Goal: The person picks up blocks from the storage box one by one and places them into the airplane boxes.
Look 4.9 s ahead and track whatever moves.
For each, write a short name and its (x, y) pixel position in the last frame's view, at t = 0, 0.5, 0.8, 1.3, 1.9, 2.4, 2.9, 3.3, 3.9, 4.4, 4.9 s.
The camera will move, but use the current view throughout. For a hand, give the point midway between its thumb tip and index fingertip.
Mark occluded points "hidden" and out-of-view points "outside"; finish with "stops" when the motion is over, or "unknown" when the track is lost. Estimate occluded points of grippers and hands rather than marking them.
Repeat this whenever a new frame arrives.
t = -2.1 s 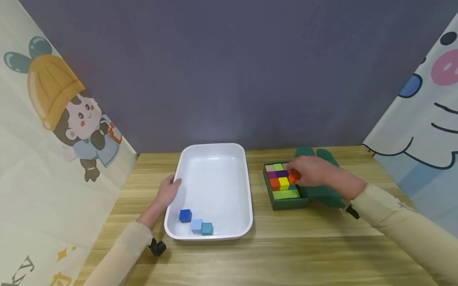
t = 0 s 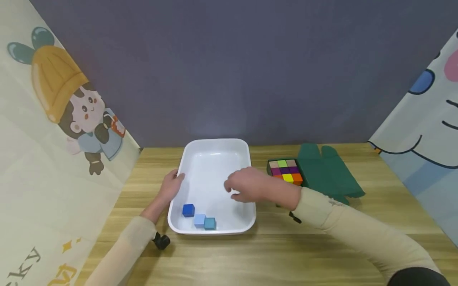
dark blue block: (188, 210) (188, 212) (187, 212) (188, 210) (244, 189) (280, 181) (284, 184) (282, 188) stops
right hand: (233, 198) (194, 215) (189, 214) (191, 213) (245, 195) (281, 184) (286, 188) (283, 190) (280, 191) (267, 189) (204, 217)

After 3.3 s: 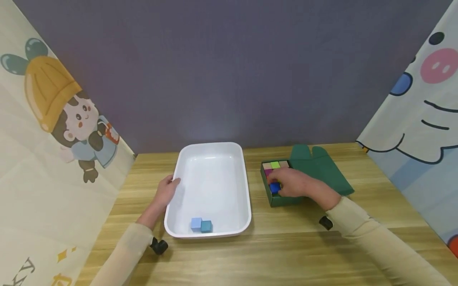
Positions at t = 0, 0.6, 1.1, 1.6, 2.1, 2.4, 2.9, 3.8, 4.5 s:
light blue block: (196, 224) (196, 224) (196, 224) (196, 224) (199, 220) (201, 217) (204, 212) (289, 185) (284, 184)
right hand: (276, 190) (274, 191) (261, 190) (200, 220) (194, 225) (194, 226) (207, 215) (289, 187) (286, 187)

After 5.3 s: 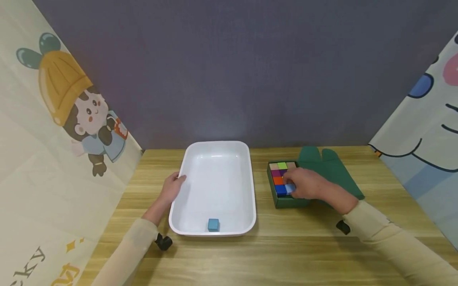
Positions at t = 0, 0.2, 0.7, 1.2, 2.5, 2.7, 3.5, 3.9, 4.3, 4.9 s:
teal block: (213, 225) (213, 225) (213, 225) (213, 225) (215, 222) (225, 212) (288, 189) (301, 186) stops
right hand: (291, 192) (293, 193) (278, 197) (221, 224) (216, 222) (227, 215) (290, 190) (303, 189) stops

